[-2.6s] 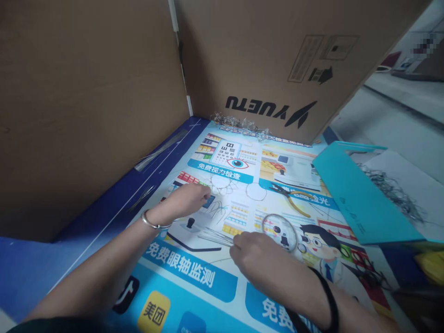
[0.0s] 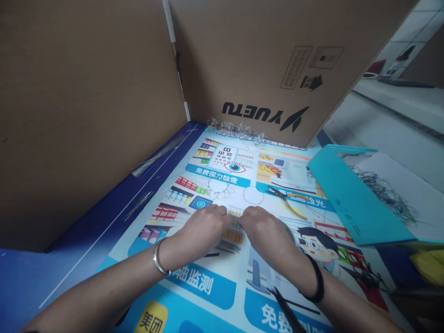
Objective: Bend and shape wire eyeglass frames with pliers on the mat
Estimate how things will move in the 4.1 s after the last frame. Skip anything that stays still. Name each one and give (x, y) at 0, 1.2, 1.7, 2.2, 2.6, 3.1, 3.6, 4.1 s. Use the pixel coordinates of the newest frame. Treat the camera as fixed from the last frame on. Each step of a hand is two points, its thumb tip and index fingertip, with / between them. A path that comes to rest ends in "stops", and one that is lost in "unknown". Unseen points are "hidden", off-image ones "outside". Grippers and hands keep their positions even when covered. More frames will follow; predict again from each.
short thin wire piece: (234, 217) (235, 218) (235, 218) (213, 205) stops
left hand: (219, 223)/(224, 228) (235, 216)/(232, 218) (236, 218)/(232, 219) (205, 202)/(202, 209) (204, 205)/(202, 210) (205, 203)/(203, 210) (203, 204)/(202, 210) (203, 204)/(207, 208)
right hand: (249, 224)/(243, 229) (236, 217)/(240, 218) (236, 217)/(240, 219) (245, 221)/(238, 220) (244, 217)/(241, 216) (265, 212)/(261, 209) (276, 206)/(272, 205) (274, 206)/(270, 204)

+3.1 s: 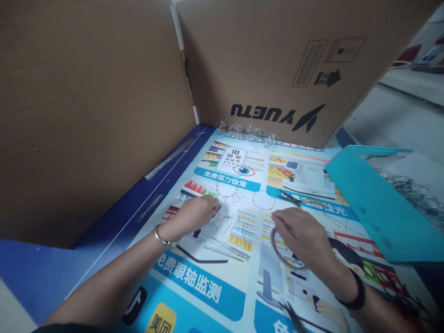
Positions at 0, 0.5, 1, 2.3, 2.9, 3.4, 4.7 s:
short thin wire piece: hidden hidden hidden hidden (232, 222) (245, 229) (229, 223)
left hand: (213, 208)/(211, 215) (211, 208)/(210, 215) (211, 208)/(215, 212) (213, 206)/(221, 212) (220, 214)/(231, 221) (235, 230)/(246, 232) (218, 228)/(216, 235)
right hand: (276, 220)/(272, 216) (288, 213)/(284, 211) (287, 213)/(282, 211) (284, 213)/(281, 212) (284, 213)/(280, 212) (283, 213)/(280, 214) (301, 211)/(299, 199)

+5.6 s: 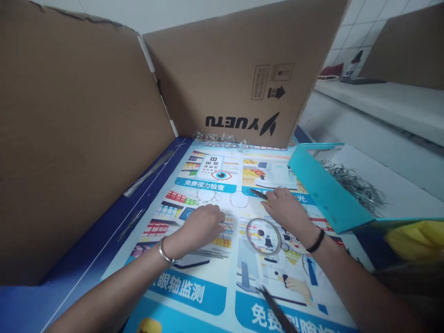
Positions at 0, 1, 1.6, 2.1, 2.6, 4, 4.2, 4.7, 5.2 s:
yellow-handled pliers: (266, 197) (266, 197) (266, 197) (266, 197) (266, 197) (266, 197) (268, 198) (260, 217) (246, 225)
right hand: (264, 202)/(269, 199) (265, 201)/(269, 199) (265, 201)/(268, 197) (265, 201)/(268, 198) (265, 201)/(269, 198) (264, 201)/(269, 199) (264, 201)/(268, 199) (258, 218)/(261, 217) (251, 229)/(255, 228)

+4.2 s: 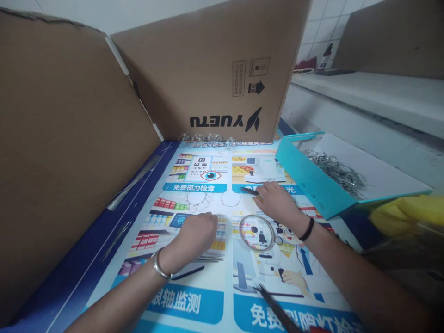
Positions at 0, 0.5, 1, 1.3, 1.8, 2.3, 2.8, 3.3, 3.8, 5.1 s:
yellow-handled pliers: (258, 194) (252, 215) (243, 225) (241, 224) (243, 218) (248, 207) (242, 212) (240, 217) stops
short thin wire piece: (220, 222) (220, 221) (221, 222) (222, 222) (219, 216) (215, 213) (215, 213) (216, 216) stops
left hand: (213, 224)/(211, 228) (209, 225)/(214, 226) (211, 226)/(218, 225) (212, 225)/(217, 225) (216, 216)/(214, 228) (217, 210)/(213, 213) (212, 205)/(205, 208) (213, 207)/(206, 209) (215, 208)/(208, 210) (216, 207)/(210, 211)
right hand: (255, 197)/(259, 194) (250, 216)/(253, 214) (244, 228)/(248, 226) (244, 226)/(246, 224) (246, 219)/(246, 216) (248, 211)/(247, 204) (247, 216)/(240, 207) (248, 218)/(237, 212) stops

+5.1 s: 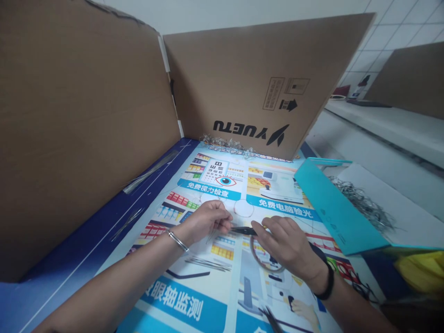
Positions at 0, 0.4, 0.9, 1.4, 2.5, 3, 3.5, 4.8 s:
left hand: (234, 213)/(226, 217) (234, 215)/(227, 218) (235, 216)/(227, 217) (234, 212)/(227, 216) (235, 222)/(232, 227) (237, 216)/(232, 222) (235, 211)/(226, 216) (240, 219)/(229, 222)
right hand: (261, 235)/(253, 226) (262, 234)/(252, 227) (263, 233)/(252, 228) (260, 235)/(251, 227) (256, 241)/(252, 236) (258, 237)/(254, 230) (258, 234)/(254, 223) (256, 241)/(245, 231)

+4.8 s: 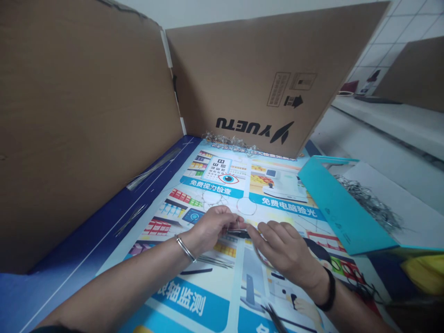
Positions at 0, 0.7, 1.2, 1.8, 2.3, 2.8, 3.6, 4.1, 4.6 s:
yellow-handled pliers: (250, 235) (250, 236) (252, 235) (254, 237) (255, 237) (255, 233) (264, 223) stops
short thin wire piece: (237, 228) (238, 227) (240, 224) (242, 224) (242, 222) (240, 211) (237, 219) (212, 220) hidden
left hand: (243, 217)/(232, 220) (242, 215)/(231, 219) (242, 210)/(234, 216) (241, 212)/(234, 220) (241, 214)/(236, 222) (234, 205)/(231, 212) (233, 218)/(233, 224) (209, 211)/(207, 218) (208, 213)/(206, 219)
right hand: (259, 239)/(248, 229) (258, 238)/(247, 230) (258, 238)/(249, 228) (253, 238)/(249, 230) (252, 238)/(247, 231) (254, 236)/(251, 227) (263, 225)/(260, 216) (262, 226)/(258, 217) (261, 227)/(257, 218)

